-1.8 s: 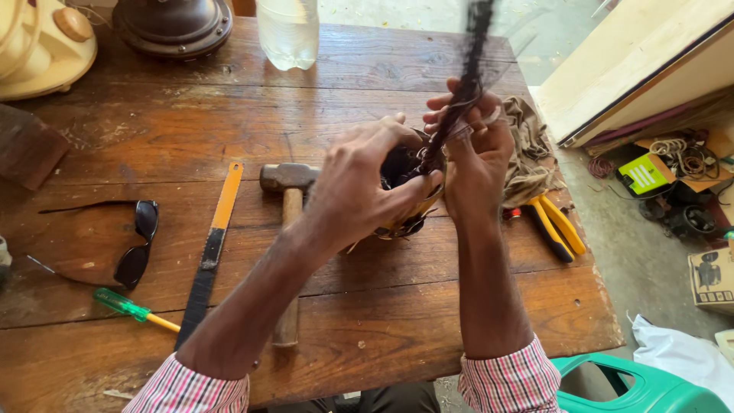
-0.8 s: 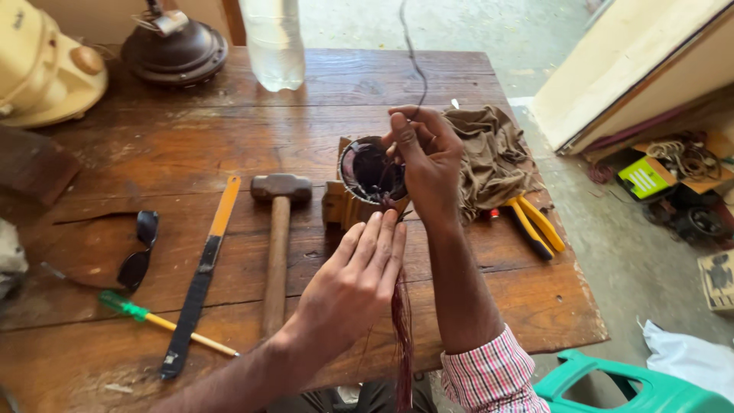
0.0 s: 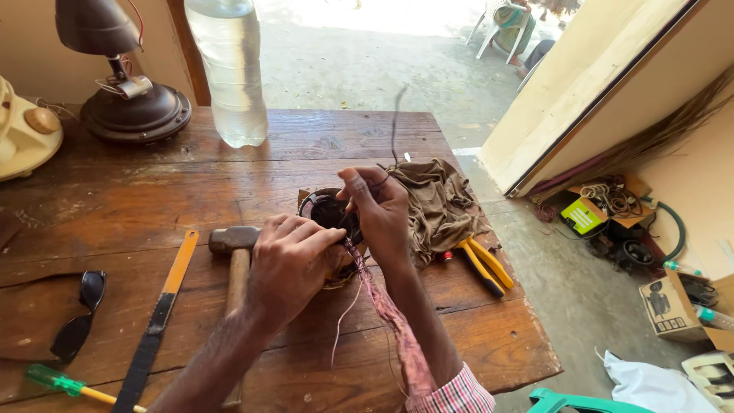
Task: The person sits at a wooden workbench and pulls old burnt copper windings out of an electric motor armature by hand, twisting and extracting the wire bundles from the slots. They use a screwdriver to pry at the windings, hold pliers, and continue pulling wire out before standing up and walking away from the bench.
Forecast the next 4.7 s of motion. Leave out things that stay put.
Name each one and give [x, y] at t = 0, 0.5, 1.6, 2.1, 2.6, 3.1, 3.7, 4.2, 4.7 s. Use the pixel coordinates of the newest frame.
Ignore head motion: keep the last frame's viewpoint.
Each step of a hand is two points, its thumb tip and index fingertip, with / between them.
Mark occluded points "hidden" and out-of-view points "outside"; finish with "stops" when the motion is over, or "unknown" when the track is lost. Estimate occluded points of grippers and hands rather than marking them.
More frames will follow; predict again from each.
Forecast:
cylindrical motor stator with burnt windings: [330, 229] [303, 221] [311, 261] [273, 234] [309, 248] [316, 262] [315, 259] [315, 261] [316, 247]
twisted bundle of burnt copper wire: [390, 315] [387, 291] [346, 158] [315, 145] [350, 162] [354, 161] [345, 165] [345, 154] [350, 139]
left hand: [338, 247]/[340, 230] [319, 234]/[308, 213] [335, 217]/[318, 226] [407, 409]/[426, 402] outside [326, 253]/[333, 229] [322, 246]/[316, 244] [323, 239]/[315, 239] [323, 238]/[313, 236]
right hand: [349, 176]/[341, 175] [320, 155]/[316, 145] [330, 191]/[329, 175] [308, 177]/[312, 169] [334, 189]/[331, 182] [337, 195]/[344, 174] [335, 195]/[340, 177] [333, 192]/[329, 180] [337, 187]/[328, 183]

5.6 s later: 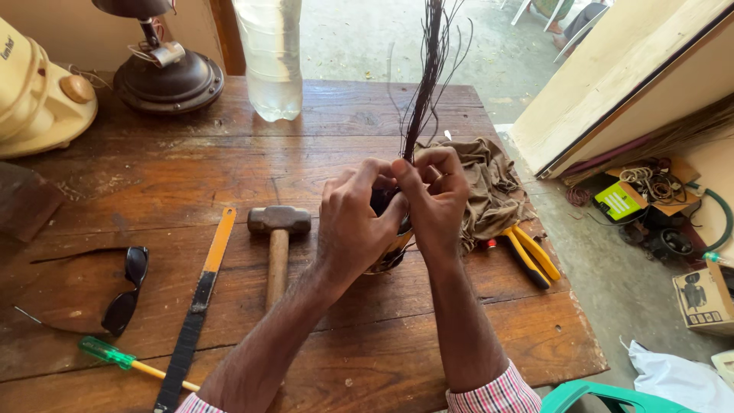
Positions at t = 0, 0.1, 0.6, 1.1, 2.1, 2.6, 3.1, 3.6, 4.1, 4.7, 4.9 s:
cylindrical motor stator with burnt windings: [388, 229] [387, 228] [380, 236] [374, 232] [378, 224] [374, 226] [361, 231] [357, 228] [365, 221] [360, 230] [359, 231]
twisted bundle of burnt copper wire: [425, 89] [414, 96] [405, 93] [405, 91] [446, 110] [439, 97] [426, 105] [429, 107] [440, 103] [440, 109] [442, 110]
left hand: [406, 195]/[396, 177] [402, 191]/[394, 173] [397, 188]/[394, 169] [394, 185]/[390, 164] [398, 213]/[393, 180] [391, 209]/[385, 192] [381, 192]/[383, 188] [373, 192]/[342, 125] [372, 185]/[365, 148] [369, 173]/[366, 146] [369, 176]/[370, 145]
right hand: [403, 164]/[416, 166] [399, 167]/[408, 166] [397, 165]/[407, 177] [392, 184]/[402, 189] [465, 161]/[461, 160] [468, 170]/[444, 198] [383, 173]/[400, 157] [386, 172]/[393, 147] [393, 166]/[417, 160] [389, 168]/[405, 151] [396, 169]/[398, 151]

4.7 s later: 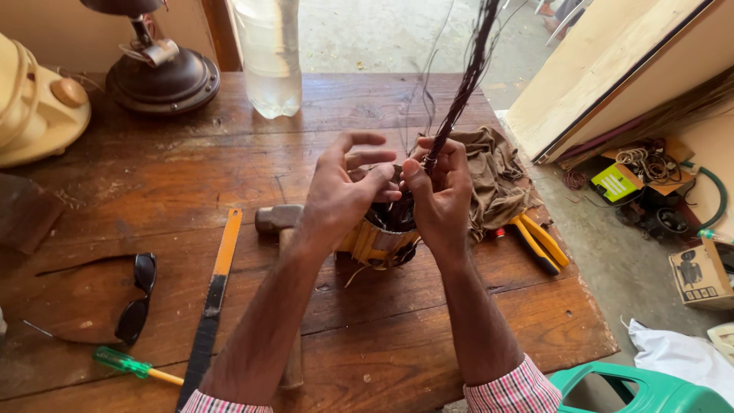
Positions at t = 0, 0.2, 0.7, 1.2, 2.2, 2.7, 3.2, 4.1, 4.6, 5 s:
cylindrical motor stator with burnt windings: [381, 227] [381, 228] [382, 223] [385, 223] [399, 232] [399, 231] [398, 231] [424, 224] [390, 294] [387, 294]
twisted bundle of burnt copper wire: [461, 98] [463, 99] [467, 93] [467, 100] [470, 96] [466, 100] [461, 102] [335, 184] [336, 152] [317, 154]
left hand: [388, 167]/[382, 139] [388, 171]/[385, 138] [382, 160]/[390, 152] [342, 193]/[340, 191] [392, 163]/[396, 164] [410, 157]/[385, 114] [412, 106]/[417, 105] [400, 216]/[410, 207] [357, 201]/[348, 186] [341, 216]/[367, 213]
right hand: [410, 161]/[423, 143] [417, 162]/[416, 143] [421, 160]/[414, 149] [424, 158]/[416, 154] [429, 162]/[424, 154] [428, 166]/[446, 140] [423, 169]/[409, 179] [381, 282]/[401, 226] [423, 251]/[429, 215] [387, 220]/[374, 226]

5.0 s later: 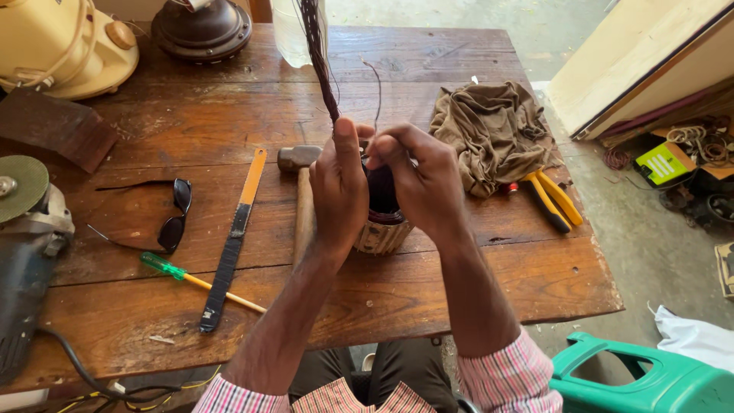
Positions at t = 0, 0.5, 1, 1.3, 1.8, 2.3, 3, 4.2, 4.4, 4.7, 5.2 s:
cylindrical motor stator with burnt windings: [381, 209] [380, 206] [393, 213] [400, 218] [389, 219] [380, 215] [380, 215] [380, 205] [385, 211] [389, 215] [392, 219]
twisted bundle of burnt copper wire: [323, 75] [320, 71] [326, 75] [326, 75] [326, 75] [326, 75] [326, 75] [290, 91] [254, 105] [239, 116] [233, 121]
brown cloth rag: [493, 135] [493, 135] [493, 135] [498, 125] [526, 99] [620, 260] [365, 301] [399, 378] stops
yellow-handled pliers: [550, 197] [550, 197] [550, 197] [550, 197] [550, 197] [550, 197] [542, 201] [480, 242] [439, 241] [431, 245] [430, 253]
left hand: [341, 129]/[370, 140] [340, 124]/[377, 145] [382, 170]/[358, 157] [418, 157]/[421, 138] [430, 170]/[414, 124] [593, 267]/[588, 243] [351, 286]/[345, 271] [343, 125]/[379, 122] [334, 152]/[366, 145] [335, 159]/[360, 147] [334, 164]/[366, 157]
right hand: [382, 137]/[372, 145] [396, 135]/[384, 147] [400, 149]/[394, 136] [463, 131]/[474, 112] [613, 45]/[608, 30] [652, 283]/[697, 249] [570, 230]/[581, 217] [468, 268]/[470, 261] [441, 271]/[453, 252] [429, 280]/[452, 256] [427, 288]/[449, 271]

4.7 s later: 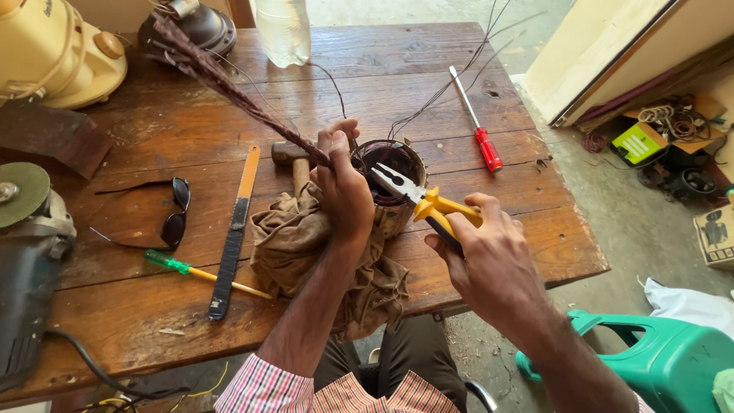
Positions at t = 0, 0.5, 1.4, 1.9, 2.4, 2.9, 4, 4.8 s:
cylindrical motor stator with burnt windings: [388, 186] [391, 188] [463, 204] [506, 219] [570, 236] [481, 212] [506, 224] [504, 218]
twisted bundle of burnt copper wire: [244, 101] [239, 104] [282, 112] [312, 117] [416, 102] [323, 88] [292, 86] [292, 86]
yellow-handled pliers: [429, 204] [429, 208] [547, 237] [627, 267] [585, 268] [589, 262] [714, 330] [714, 330]
left hand: [334, 136]/[356, 125] [334, 139]/[362, 134] [389, 146]/[421, 142] [431, 156]/[460, 147] [505, 220]/[435, 203] [496, 171]/[488, 144] [582, 160]/[539, 169] [527, 162]/[503, 172]
right hand: [430, 241]/[448, 219] [428, 245]/[446, 231] [525, 274]/[523, 274] [591, 303]/[569, 302] [570, 305]/[540, 288] [574, 292]/[587, 274] [655, 157]/[612, 160] [610, 76]/[565, 90]

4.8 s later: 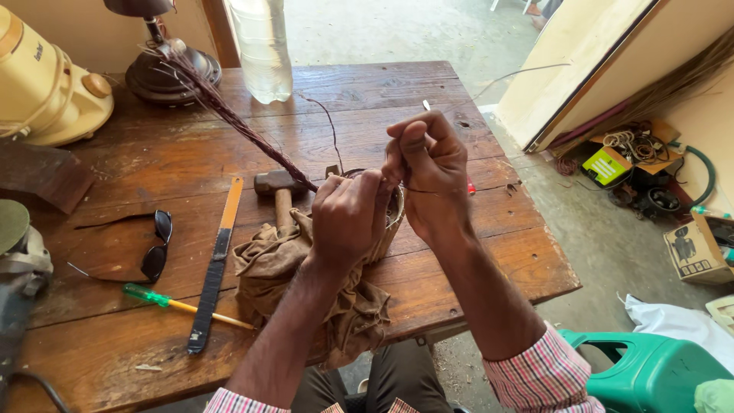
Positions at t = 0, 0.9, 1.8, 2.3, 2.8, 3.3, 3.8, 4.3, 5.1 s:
cylindrical motor stator with burnt windings: [376, 218] [377, 234] [359, 218] [355, 228] [352, 217] [345, 235] [334, 228] [329, 219] [331, 200]
twisted bundle of burnt copper wire: [239, 124] [239, 124] [219, 148] [222, 188] [221, 197] [221, 203] [221, 201] [224, 199] [230, 149]
left hand: [387, 178]/[378, 186] [391, 189]/[383, 196] [321, 156]/[325, 166] [319, 177]/[321, 186] [312, 181]/[317, 194] [302, 193]/[312, 192] [296, 191]/[312, 190] [312, 185]/[307, 185] [302, 154]/[299, 143]
right hand: [413, 124]/[396, 132] [703, 79]/[656, 74] [406, 138]/[389, 143] [326, 140]/[315, 156] outside [294, 188]/[293, 188] [310, 141]/[307, 152] [280, 137]/[284, 149] [322, 118]/[313, 127]

